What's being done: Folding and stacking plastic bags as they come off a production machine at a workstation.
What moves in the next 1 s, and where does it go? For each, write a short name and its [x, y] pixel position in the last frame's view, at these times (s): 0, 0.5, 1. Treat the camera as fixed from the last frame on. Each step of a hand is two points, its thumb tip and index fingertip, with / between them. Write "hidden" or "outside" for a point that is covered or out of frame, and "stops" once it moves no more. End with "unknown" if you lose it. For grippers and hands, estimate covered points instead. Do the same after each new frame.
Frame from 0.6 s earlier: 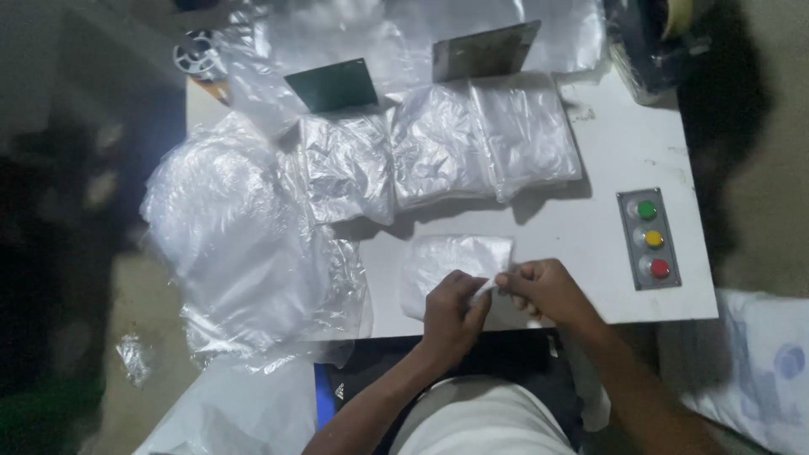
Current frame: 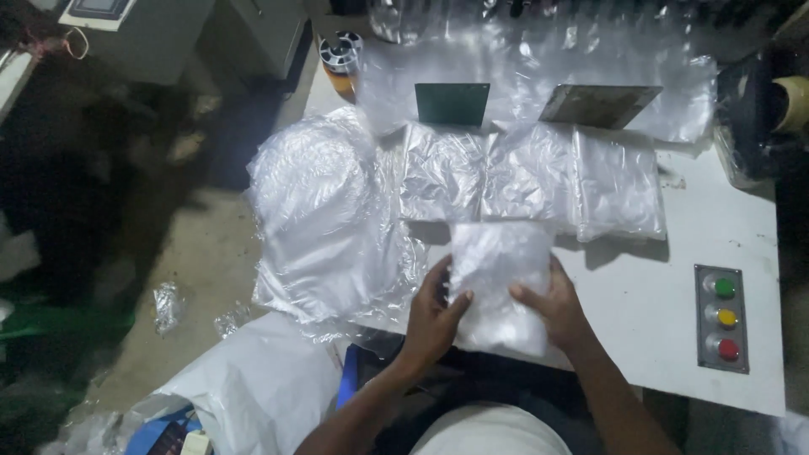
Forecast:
folded bundle of clear plastic bags: [499, 286] [442, 173] [442, 173]
left hand: [471, 293]/[448, 253] [425, 161]/[391, 151] [364, 90]/[381, 100]
right hand: [509, 288]/[531, 255] [453, 192]/[462, 162] [533, 301]/[530, 294]

